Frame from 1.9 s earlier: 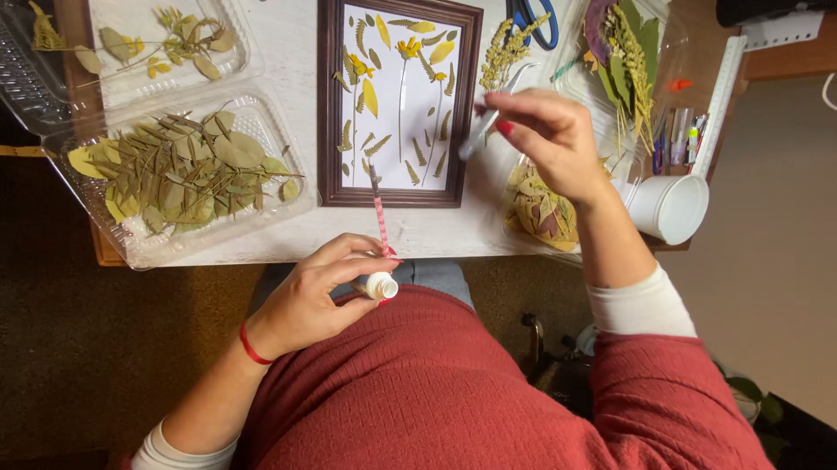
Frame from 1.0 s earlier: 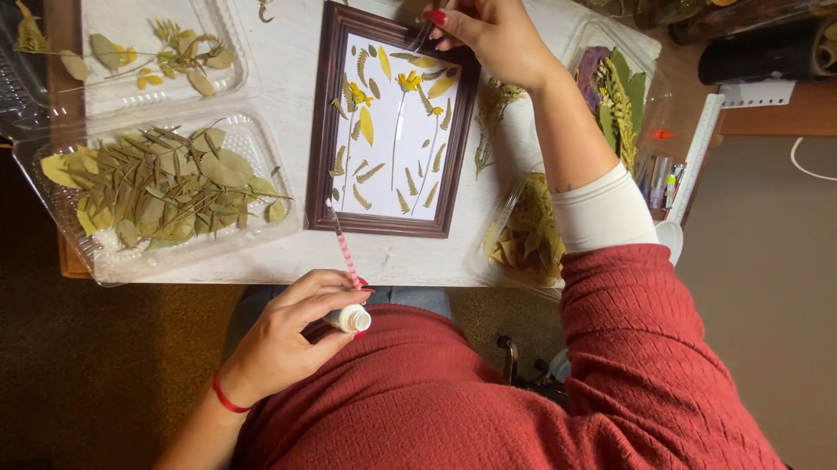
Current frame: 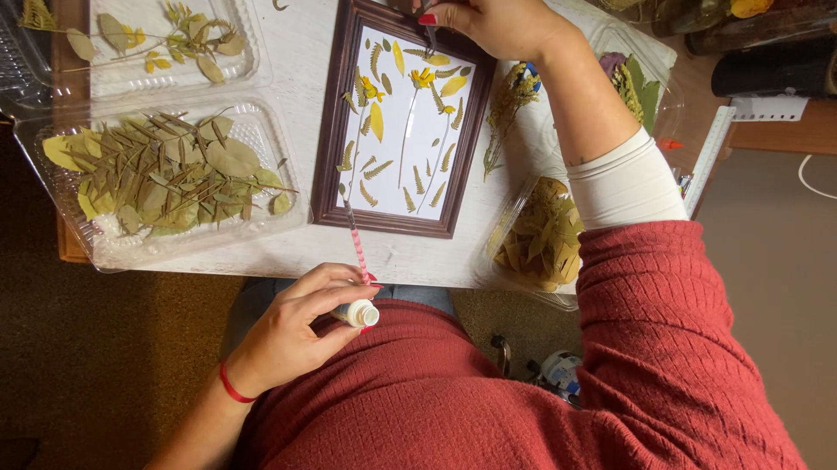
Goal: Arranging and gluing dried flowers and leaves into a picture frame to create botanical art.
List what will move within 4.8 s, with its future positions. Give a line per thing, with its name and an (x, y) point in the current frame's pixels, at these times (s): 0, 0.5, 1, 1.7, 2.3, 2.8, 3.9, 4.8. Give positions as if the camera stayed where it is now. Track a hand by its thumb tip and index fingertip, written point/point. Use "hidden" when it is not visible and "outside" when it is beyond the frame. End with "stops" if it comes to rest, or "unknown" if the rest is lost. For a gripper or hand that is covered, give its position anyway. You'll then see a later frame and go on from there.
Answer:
metal tweezers: (429, 26) (424, 26) (417, 25) (387, 61) (363, 154) (363, 171) (469, 63) (374, 55)
pink striped paintbrush: (358, 252) (358, 252) (356, 253) (355, 254) (350, 255) (345, 256) (350, 252) (340, 253)
small yellow dried leaf: (438, 59) (438, 59) (434, 57) hidden hidden hidden (437, 128) (437, 128)
right hand: (432, 15)/(424, 4) (425, 22)/(420, 16) (414, 26)/(411, 21) (402, 83)/(395, 77) (378, 152)/(361, 158) (371, 159)/(366, 174) (470, 62)/(469, 52) (390, 52)/(395, 53)

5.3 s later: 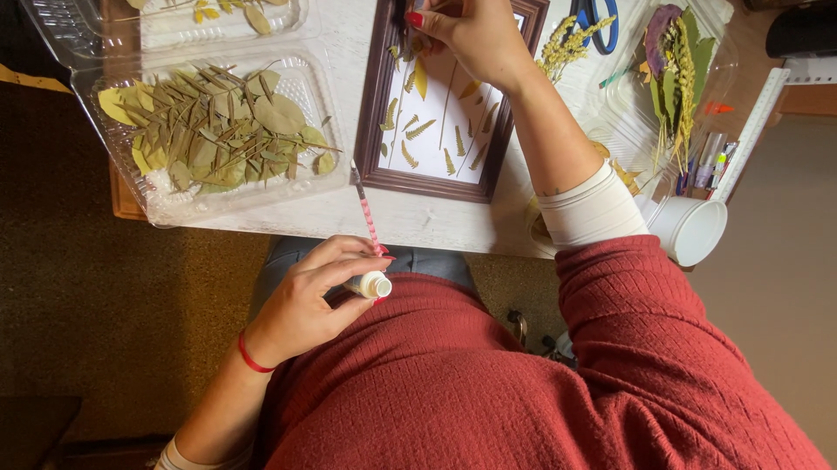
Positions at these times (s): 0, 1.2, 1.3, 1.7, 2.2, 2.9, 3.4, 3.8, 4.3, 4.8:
metal tweezers: (403, 18) (528, 78) (527, 78) (524, 76) (527, 76) (451, 84) (444, 81) (428, 85) (430, 86) (523, 93)
pink striped paintbrush: (369, 219) (384, 210) (382, 209) (377, 207) (374, 207) (362, 205) (360, 204) (359, 204) (356, 203) (365, 209)
small white glue bottle: (369, 283) (378, 272) (377, 272) (372, 272) (371, 272) (360, 272) (358, 272) (357, 271) (354, 271) (362, 276)
small green dried leaf: (395, 56) (494, 76) (491, 75) (483, 75) (469, 75) stops
left hand: (377, 298)/(388, 262) (380, 289)/(402, 253) (380, 289)/(400, 254) (374, 288)/(395, 253) (374, 286)/(392, 252) (365, 287)/(379, 253) (361, 288)/(376, 253) (361, 287)/(375, 254) (357, 287)/(374, 253) (366, 292)/(380, 258)
right hand: (416, 13)/(420, 18) (515, 80)/(523, 73) (515, 79)/(523, 72) (512, 80)/(521, 72) (516, 81)/(524, 77) (437, 97)/(446, 82) (434, 92)/(441, 79) (414, 102)/(420, 86) (415, 102)/(420, 87) (517, 96)/(526, 85)

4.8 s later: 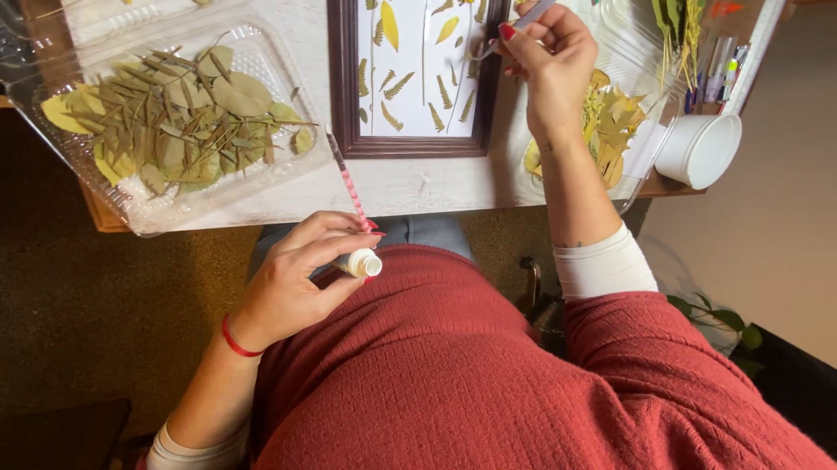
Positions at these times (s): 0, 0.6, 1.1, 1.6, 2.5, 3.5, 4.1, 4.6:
metal tweezers: (517, 25) (484, 21) (482, 22) (551, 25) (517, 77) (502, 83) (516, 110) (516, 110)
pink striped paintbrush: (351, 189) (353, 190) (353, 189) (361, 184) (395, 186) (406, 169) (451, 158) (656, 280)
small white glue bottle: (358, 262) (362, 262) (362, 261) (365, 260) (388, 260) (393, 250) (402, 257) (432, 266)
left hand: (365, 277)/(375, 240) (367, 276)/(378, 238) (366, 276)/(377, 239) (368, 275)/(384, 239) (390, 277)/(408, 242) (396, 271)/(415, 231) (402, 276)/(422, 245) (416, 279)/(458, 241)
right hand: (510, 29)/(520, 15) (476, 27)/(483, 21) (477, 28)/(485, 23) (561, 22)/(567, 13) (513, 95)/(522, 72) (500, 92)/(515, 71) (436, 198)/(420, 189) (655, 304)/(621, 264)

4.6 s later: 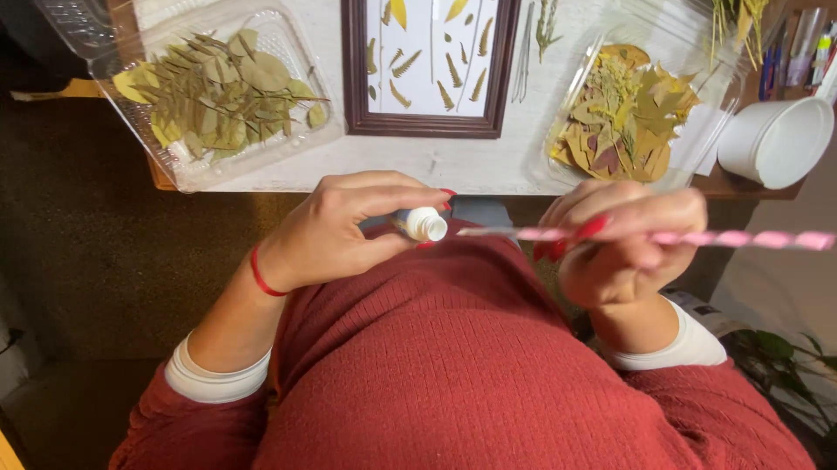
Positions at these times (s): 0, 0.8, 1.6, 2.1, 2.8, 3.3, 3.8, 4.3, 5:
pink striped paintbrush: (647, 236) (576, 206) (583, 176) (588, 197) (607, 228) (594, 245) (607, 205) (539, 134) outside
small white glue bottle: (418, 223) (436, 229) (435, 224) (435, 222) (433, 218) (429, 218) (426, 218) (413, 185) (381, 159)
left hand: (405, 237)/(443, 196) (409, 237)/(452, 204) (413, 234)/(454, 200) (417, 236)/(454, 200) (423, 235)/(452, 198) (420, 234)/(451, 195) (420, 234)/(451, 194) (424, 210)/(431, 156) (378, 165)/(380, 140)
right hand: (642, 264)/(609, 218) (514, 228)/(513, 216) (555, 197)/(532, 192) (549, 211)/(534, 202) (563, 243)/(545, 216) (585, 257)/(552, 228) (610, 216)/(573, 199) (598, 99)/(563, 113) outside

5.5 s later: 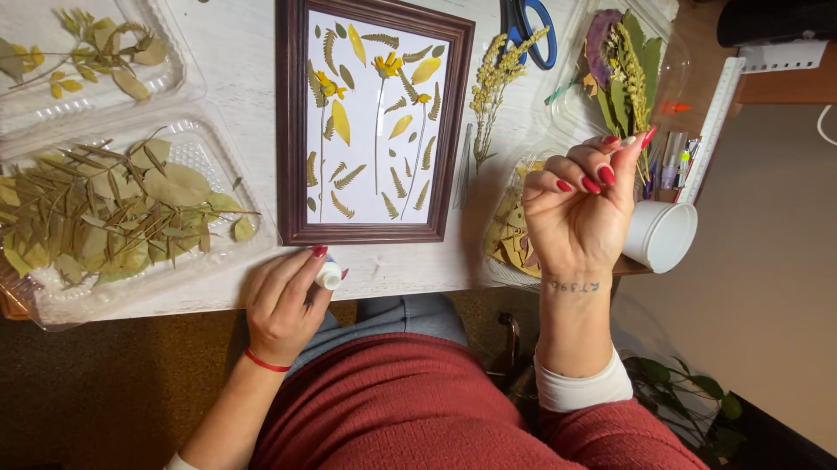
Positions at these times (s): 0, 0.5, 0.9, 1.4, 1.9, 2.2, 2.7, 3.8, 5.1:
pink striped paintbrush: (630, 141) (650, 151) (663, 174) (662, 172) (649, 167) (621, 156) (530, 101) (465, 95) (451, 109)
small white glue bottle: (328, 273) (305, 304) stops
left hand: (327, 270)/(319, 251) (374, 338)/(372, 333) (453, 177)/(454, 177) (439, 153)/(437, 151) (436, 163)/(432, 159) (457, 192)/(434, 193) (380, 354)/(361, 351) (333, 300)/(284, 256) (334, 290)/(289, 256)
right hand: (647, 143)/(620, 153) (680, 154)/(654, 164) (695, 174)/(670, 183) (694, 167)/(673, 181) (683, 163)/(663, 176) (654, 146)/(633, 160) (530, 92)/(521, 99) (421, 84)/(430, 87) (410, 94)/(422, 100)

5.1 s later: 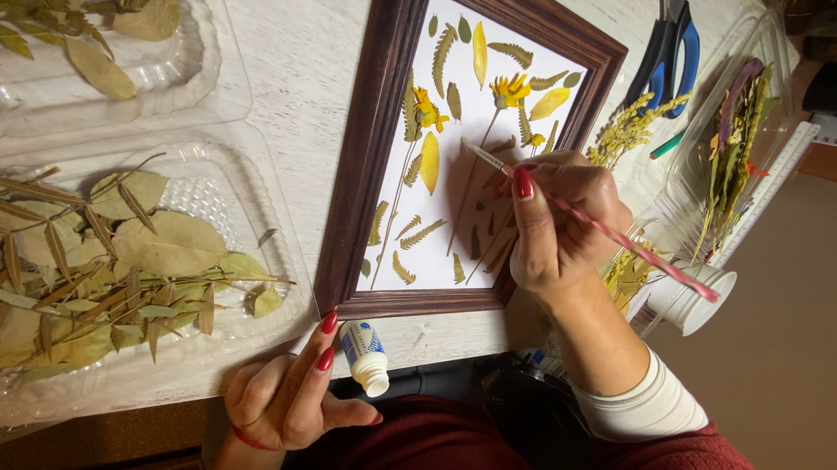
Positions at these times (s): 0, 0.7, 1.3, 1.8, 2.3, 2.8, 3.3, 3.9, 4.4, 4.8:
pink striped paintbrush: (586, 219) (615, 211) (611, 200) (621, 203) (680, 412) (635, 376) (565, 287) (607, 207) (557, 203) (555, 222)
small white glue bottle: (364, 355) (364, 355) (366, 354) (375, 376) (409, 346) (430, 360) (412, 357) (382, 369) (376, 352) (376, 351)
left hand: (377, 405)/(322, 353) (378, 404)/(322, 354) (389, 363)/(327, 357) (382, 363)/(355, 356) (399, 329)/(392, 325) (405, 346)/(416, 336) (401, 343)/(396, 336) (374, 356)/(367, 348) (368, 346)/(357, 337) (365, 344)/(356, 333)
right hand: (530, 176)/(543, 188) (547, 166)/(555, 181) (537, 161)/(550, 181) (553, 176)/(556, 193) (591, 384)/(597, 375) (521, 378)/(527, 374) (560, 294)/(549, 301) (567, 165)/(576, 176) (518, 157)/(527, 159) (517, 176)/(525, 181)

